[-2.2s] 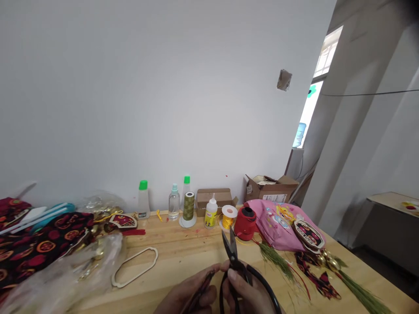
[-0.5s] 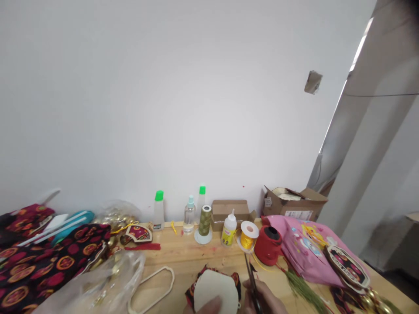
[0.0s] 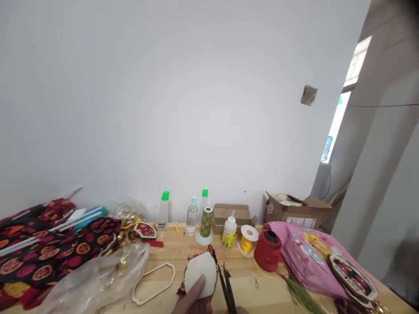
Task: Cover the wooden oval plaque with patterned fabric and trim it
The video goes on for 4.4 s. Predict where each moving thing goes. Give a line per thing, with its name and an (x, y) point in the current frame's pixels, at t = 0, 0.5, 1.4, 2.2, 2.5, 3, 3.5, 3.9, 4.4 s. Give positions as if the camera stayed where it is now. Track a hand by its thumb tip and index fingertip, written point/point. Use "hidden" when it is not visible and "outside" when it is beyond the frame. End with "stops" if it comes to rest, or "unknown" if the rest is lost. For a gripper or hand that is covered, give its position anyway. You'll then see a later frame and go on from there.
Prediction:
black-handled scissors: hidden (245, 273) (244, 273) (237, 288) (235, 287) (238, 288) (238, 290) (240, 281) (250, 284)
oval plaque covered in patterned fabric: (200, 275) (214, 290) (206, 283) (210, 284) (212, 287) (213, 288) (212, 288) (202, 287) (204, 300)
thin red fabric trimming: hidden hidden hidden hidden hidden hidden hidden (226, 270) (237, 273)
left hand: (208, 277)/(210, 270) (216, 284)/(215, 277) (216, 284)/(218, 282) (214, 276)/(214, 270) (216, 277)/(216, 272) (219, 279)/(218, 274) (218, 281)/(217, 278) (209, 271)/(210, 266) (215, 288)/(213, 270)

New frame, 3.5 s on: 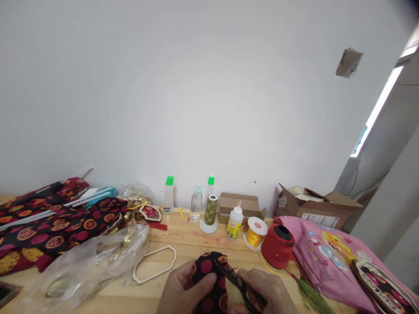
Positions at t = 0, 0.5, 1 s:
black-handled scissors: (240, 284) (244, 275) (254, 280)
oval plaque covered in patterned fabric: (211, 281) (200, 279) (203, 289)
thin red fabric trimming: hidden (229, 261) (241, 266)
left hand: (217, 274)/(218, 270) (208, 263)/(210, 257) (215, 279)/(214, 260)
right hand: (228, 312)/(238, 296) (249, 310)/(241, 273) (259, 307)/(250, 271)

